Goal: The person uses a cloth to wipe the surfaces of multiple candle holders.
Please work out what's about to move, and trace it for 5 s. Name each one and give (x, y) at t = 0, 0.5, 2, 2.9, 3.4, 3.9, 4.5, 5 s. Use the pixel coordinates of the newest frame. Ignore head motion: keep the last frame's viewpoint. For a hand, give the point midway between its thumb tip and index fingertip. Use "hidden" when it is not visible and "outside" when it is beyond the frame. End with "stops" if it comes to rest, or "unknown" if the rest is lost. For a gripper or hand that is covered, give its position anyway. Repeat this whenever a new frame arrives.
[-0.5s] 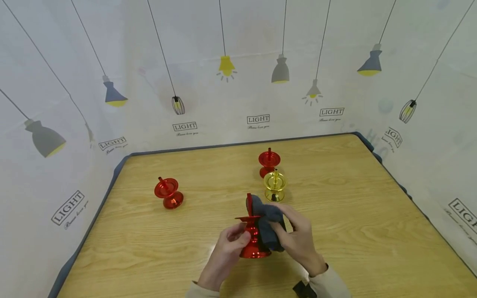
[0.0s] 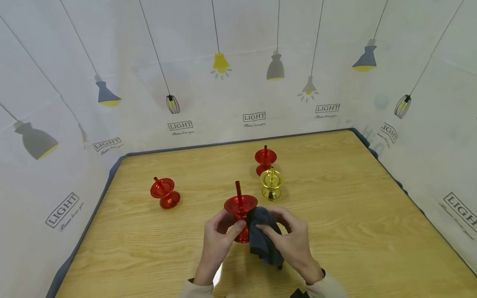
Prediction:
red candle holder: (242, 216) (247, 223) (245, 219) (244, 219) (245, 220) (246, 222) (244, 220) (246, 225)

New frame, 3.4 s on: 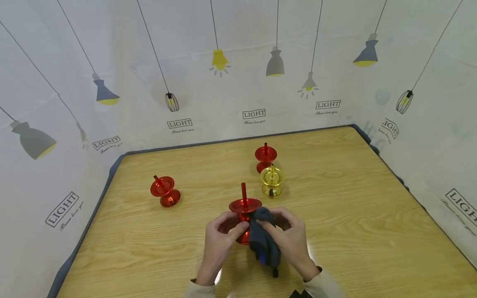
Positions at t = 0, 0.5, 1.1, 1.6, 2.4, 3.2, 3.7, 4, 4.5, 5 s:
red candle holder: (245, 218) (246, 220) (245, 218) (246, 224) (242, 218) (243, 208) stops
gray and blue cloth: (264, 237) (266, 237) (263, 238) (267, 240) (264, 234) (261, 225) (262, 226) (261, 225) (261, 228) (260, 229)
left hand: (247, 215) (245, 215) (246, 215) (245, 216) (242, 212) (247, 205) (242, 205) (246, 206) stops
right hand: (260, 214) (261, 212) (258, 215) (261, 214) (258, 211) (257, 203) (258, 202) (257, 203) stops

